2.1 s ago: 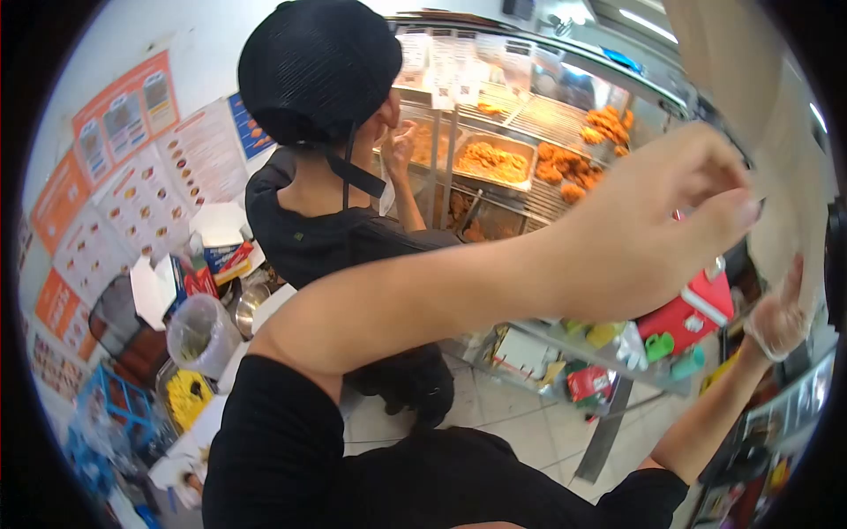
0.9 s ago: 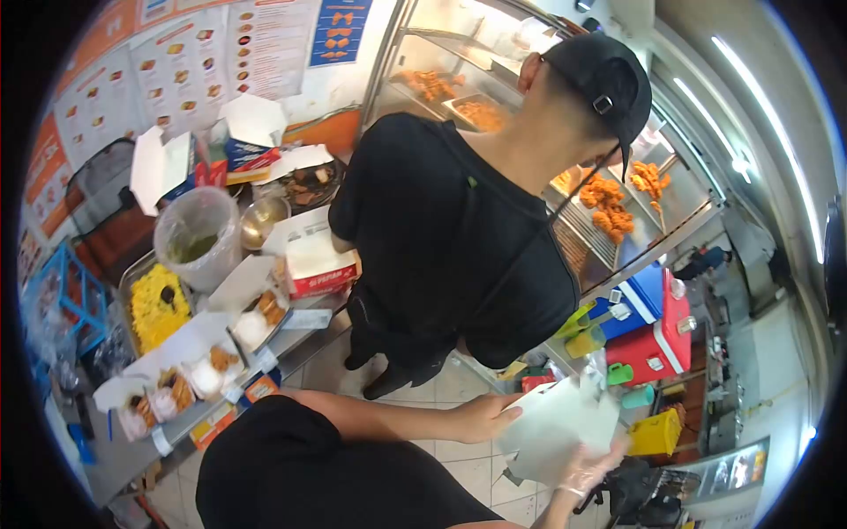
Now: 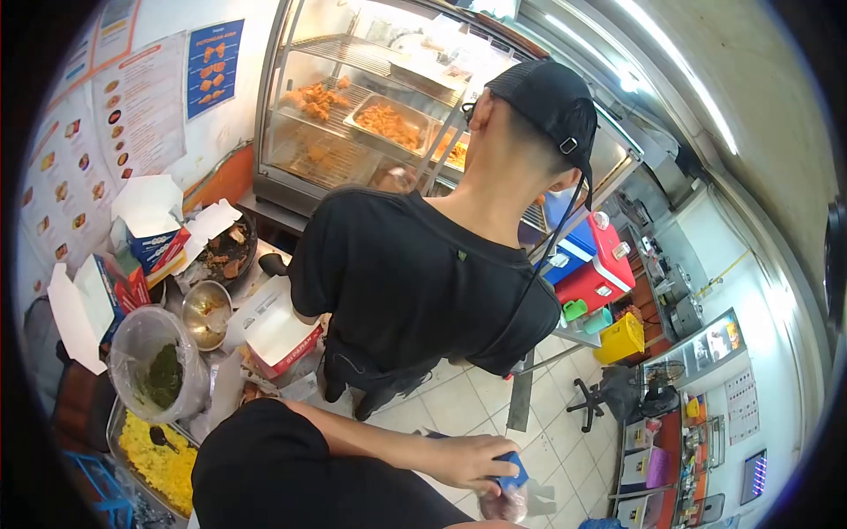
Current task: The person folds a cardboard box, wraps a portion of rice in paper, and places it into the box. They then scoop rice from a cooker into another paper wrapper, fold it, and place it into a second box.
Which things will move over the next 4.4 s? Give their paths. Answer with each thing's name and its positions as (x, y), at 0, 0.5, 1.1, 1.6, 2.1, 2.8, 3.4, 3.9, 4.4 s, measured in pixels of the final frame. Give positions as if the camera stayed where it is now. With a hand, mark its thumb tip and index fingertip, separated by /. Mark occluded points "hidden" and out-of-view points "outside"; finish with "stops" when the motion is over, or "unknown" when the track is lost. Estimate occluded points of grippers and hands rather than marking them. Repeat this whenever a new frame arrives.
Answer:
blue and white cardboard meal box: (503, 473) (519, 462) (500, 442) (422, 466) (361, 468) outside outside outside (66, 280)
left hand: (494, 486)/(513, 471) (503, 485)/(527, 464) (535, 497)/(543, 487) (513, 528)/(527, 522) (335, 498)/(336, 485) outside outside outside (140, 331)/(116, 295)
right hand: (504, 479)/(504, 458) (564, 459)/(545, 447) (546, 462)/(536, 461) (518, 478)/(514, 479) outside outside outside outside (473, 516)/(465, 514)

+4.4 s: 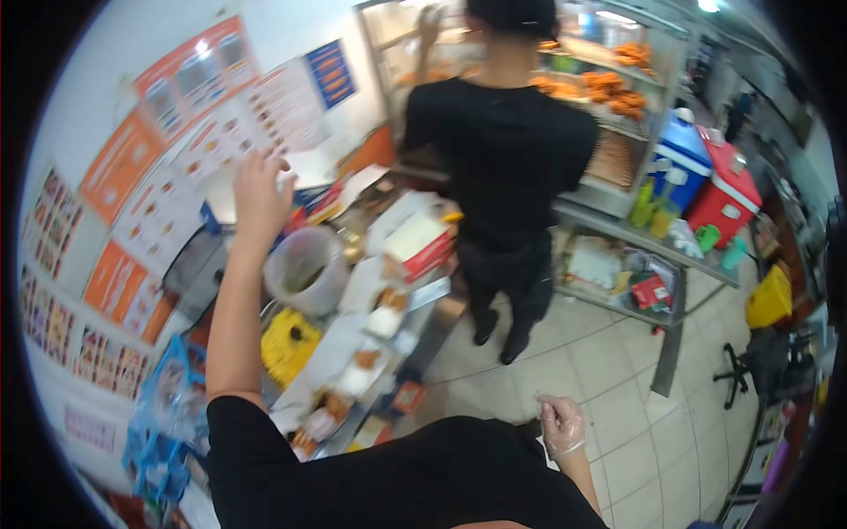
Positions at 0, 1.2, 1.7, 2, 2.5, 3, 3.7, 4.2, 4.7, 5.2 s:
blue and white cardboard meal box: (238, 198) (263, 221) stops
stack of flat cardboard box blanks: hidden outside (683, 42) (740, 102) (700, 249) (631, 343) (515, 470) outside outside outside
left hand: (295, 169)/(284, 150) outside (729, 24)/(725, 17) (746, 127)/(738, 116) (682, 218)/(662, 202) (570, 391)/(551, 375) (540, 519)/(527, 513) outside outside outside
right hand: (548, 401)/(541, 398) (712, 242)/(709, 242) (745, 120)/(754, 108) (750, 143)/(751, 125) (726, 256)/(716, 248) (665, 301)/(644, 298) (491, 432)/(490, 433) (386, 508)/(393, 504) outside outside

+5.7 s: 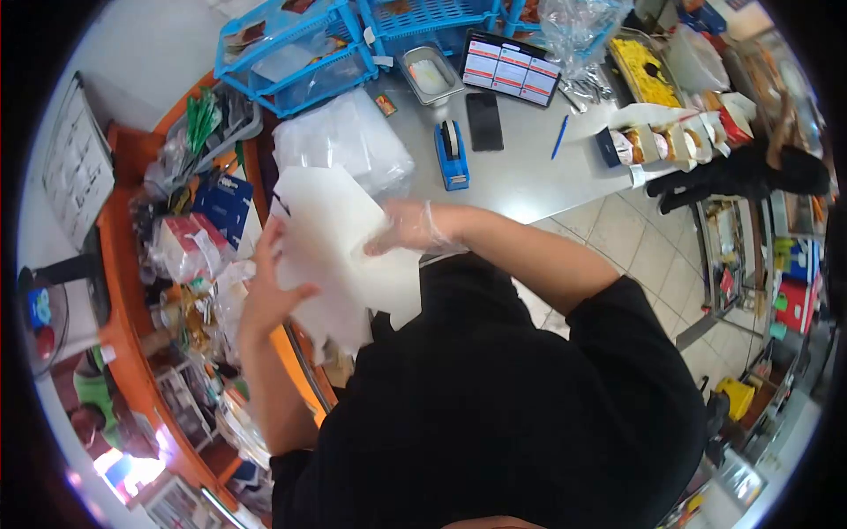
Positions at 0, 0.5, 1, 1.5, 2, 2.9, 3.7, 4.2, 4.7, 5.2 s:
stack of flat cardboard box blanks: (344, 251) (318, 260) (318, 258) (424, 259) (444, 257) (391, 227) (379, 210) (357, 206) stops
blue and white cardboard meal box: hidden hidden hidden hidden hidden hidden hidden (374, 217) (338, 249) (343, 246)
left hand: (318, 279)/(284, 223) (302, 229)/(299, 215) (264, 224)/(276, 171) (388, 297)/(387, 288) (432, 363)/(432, 324) (353, 277)/(352, 277) (322, 231)/(294, 212) (313, 238)/(314, 199) (310, 296)/(263, 256) (317, 290)/(302, 264)
right hand: (369, 256)/(362, 245) (352, 277)/(354, 252) (358, 281)/(359, 252) (445, 232)/(442, 224) (479, 221)/(465, 223) (432, 206)/(422, 196) (435, 218)/(448, 206) (395, 183)/(400, 202) (326, 235)/(329, 218) (333, 246)/(328, 235)

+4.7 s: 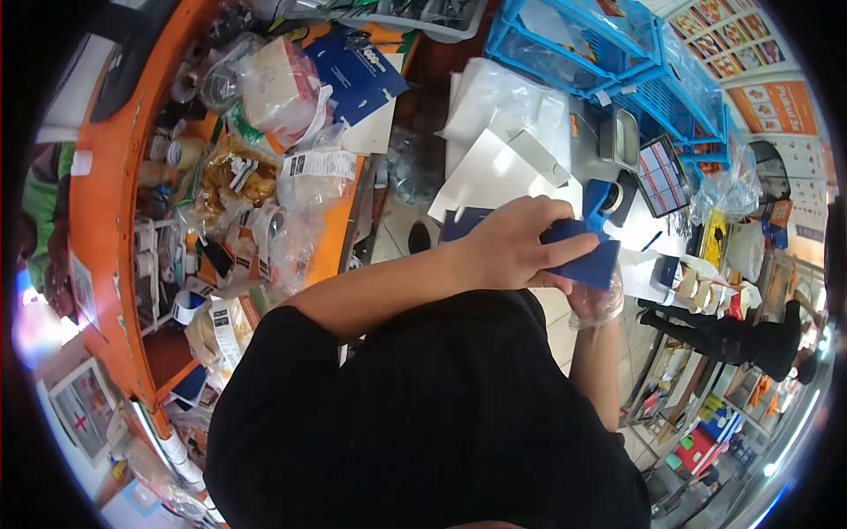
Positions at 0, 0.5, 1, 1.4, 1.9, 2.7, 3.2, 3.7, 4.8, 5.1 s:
stack of flat cardboard box blanks: (500, 175) (500, 175) (500, 175) (500, 175) (500, 175) (500, 175) (500, 175) (513, 199) (499, 188) (499, 188)
blue and white cardboard meal box: (556, 249) (562, 255) (640, 255) (639, 261) (636, 329) (632, 330) (644, 267) (655, 216) stops
blue and white cardboard meal box: hidden hidden hidden hidden hidden hidden hidden hidden (630, 263) (655, 285)
left hand: (558, 291)/(591, 246) (583, 296)/(601, 273) (683, 319)/(706, 320) (674, 241)/(665, 232) (668, 335)/(666, 323) (665, 341)/(657, 335) (661, 307)/(660, 299) (491, 169)/(462, 137) (592, 289)/(613, 258) (617, 299)/(636, 281)
right hand: (600, 251)/(586, 228) (617, 272)/(593, 248) (699, 296)/(686, 303) (678, 316)/(677, 306) (659, 341)/(652, 341) (668, 340)/(677, 328) (665, 312)/(675, 299) (559, 262)/(552, 252) (619, 267)/(612, 245) (649, 281)/(638, 263)

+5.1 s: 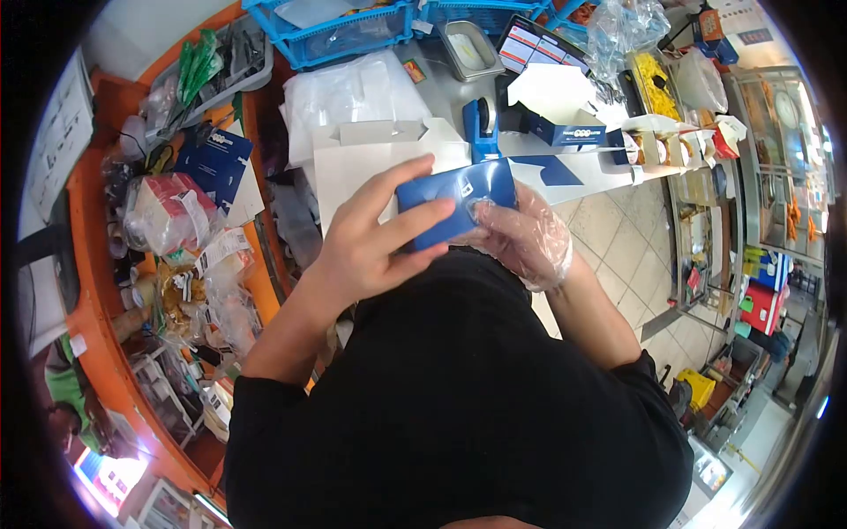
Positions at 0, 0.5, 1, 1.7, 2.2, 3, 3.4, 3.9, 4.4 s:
blue and white cardboard meal box: (559, 106) (559, 106) (559, 106) (559, 106) (559, 106) (559, 106) (549, 115) (633, 121) (750, 54)
blue and white cardboard meal box: (461, 202) (556, 176) (542, 153) (563, 212) (573, 221) (622, 130) (747, 121) (720, 50) (720, 50)
left hand: (440, 242)/(444, 211) (622, 246)/(647, 221) (668, 211)/(686, 196) (633, 217)/(624, 201) (641, 224)/(629, 221) (643, 140)/(638, 124) (536, 126)/(515, 122) (650, 161)/(642, 146) (717, 93)/(708, 79)
right hand: (482, 195)/(458, 181) (692, 173)/(660, 164) (675, 170)/(663, 190) (632, 222)/(622, 226) (693, 227)/(698, 214) (668, 134)/(654, 127) (755, 127)/(748, 117) (728, 74)/(708, 59) (749, 68)/(740, 59)

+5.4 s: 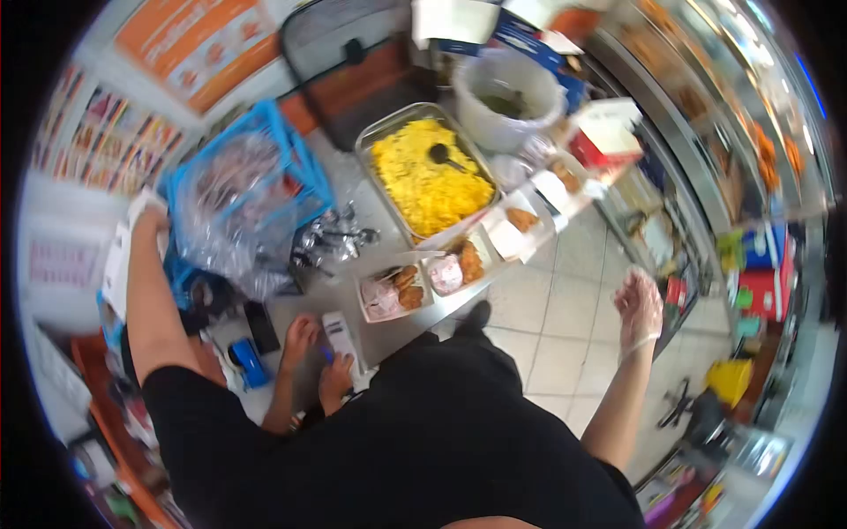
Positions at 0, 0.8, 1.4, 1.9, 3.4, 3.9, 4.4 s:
stack of flat cardboard box blanks: (126, 258) (172, 196) (224, 151) stops
blue and white cardboard meal box: hidden (203, 120) (77, 158) (613, 153) (647, 424) (685, 389) (742, 292)
left hand: (162, 216)/(152, 194) (219, 142)/(203, 153) (112, 171)/(96, 168) (628, 212)/(622, 197) (655, 436)/(652, 429) (682, 403)/(692, 390) (736, 316)/(752, 303)
right hand: (642, 273)/(633, 270) (680, 221)/(673, 219) (615, 144)/(603, 142) (624, 172)/(613, 158) (645, 417)/(634, 415) (689, 392)/(672, 385) (748, 278)/(736, 278)

